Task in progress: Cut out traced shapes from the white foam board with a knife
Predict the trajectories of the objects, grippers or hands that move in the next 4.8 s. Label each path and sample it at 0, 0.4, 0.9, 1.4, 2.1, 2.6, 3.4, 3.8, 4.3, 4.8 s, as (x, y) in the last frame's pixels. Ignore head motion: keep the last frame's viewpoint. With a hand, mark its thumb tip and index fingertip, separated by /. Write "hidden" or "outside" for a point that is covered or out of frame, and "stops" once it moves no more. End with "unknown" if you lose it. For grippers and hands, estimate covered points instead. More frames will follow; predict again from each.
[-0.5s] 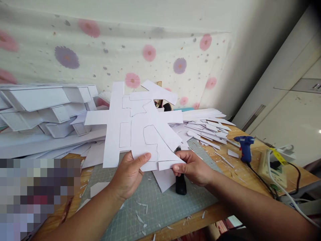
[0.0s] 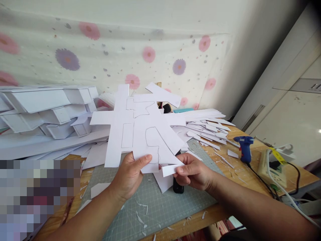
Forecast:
large white foam board with traced shapes: (137, 126) (138, 124) (140, 122) (135, 122) (138, 126) (139, 126) (137, 125) (130, 123) (138, 127) (138, 132)
small white foam offcut: (168, 159) (168, 161) (166, 162) (167, 162) (166, 167) (164, 167) (170, 164) hidden hidden hidden
black utility knife: (178, 185) (178, 185) (178, 185) (178, 185) (178, 185) (178, 185) (178, 185) (178, 185) (184, 180) (191, 179)
left hand: (154, 154)/(156, 151) (154, 156)/(156, 152) (152, 153)/(155, 146) (145, 150)/(152, 146) (146, 151)/(150, 148) (147, 151)/(152, 148) (143, 148)/(148, 144) (147, 147)/(148, 142) (152, 151)/(152, 146) (147, 150)/(145, 142)
right hand: (177, 171)/(176, 176) (180, 178)/(176, 181) (172, 166)/(179, 177) (171, 166)/(180, 178) (172, 175)/(166, 163) (169, 170)/(170, 170) (179, 165)/(174, 171) (195, 142)/(189, 135) (186, 171)/(171, 170) (190, 172)/(179, 173)

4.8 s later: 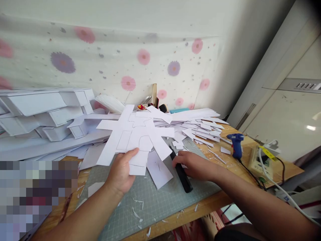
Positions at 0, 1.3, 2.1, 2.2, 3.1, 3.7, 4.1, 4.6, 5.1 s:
large white foam board with traced shapes: (134, 133) (145, 162) stops
black utility knife: (181, 173) (206, 146) (168, 142) (166, 142) (156, 147) (156, 147) (156, 146) (156, 148) (156, 149)
left hand: (142, 148)/(140, 141) (144, 209)/(147, 203) (168, 206)/(172, 193) (165, 200)/(169, 190) (165, 201)/(169, 195) (166, 207)/(171, 195) (165, 205)/(170, 196) (165, 204)/(169, 195) (165, 203)/(169, 196)
right hand: (184, 169)/(174, 170) (195, 140)/(194, 138) (172, 147)/(176, 148) (171, 149)/(176, 151) (165, 156)/(169, 155) (167, 154)/(171, 154) (168, 152)/(172, 152) (167, 155)/(170, 155) (167, 158)/(171, 155)

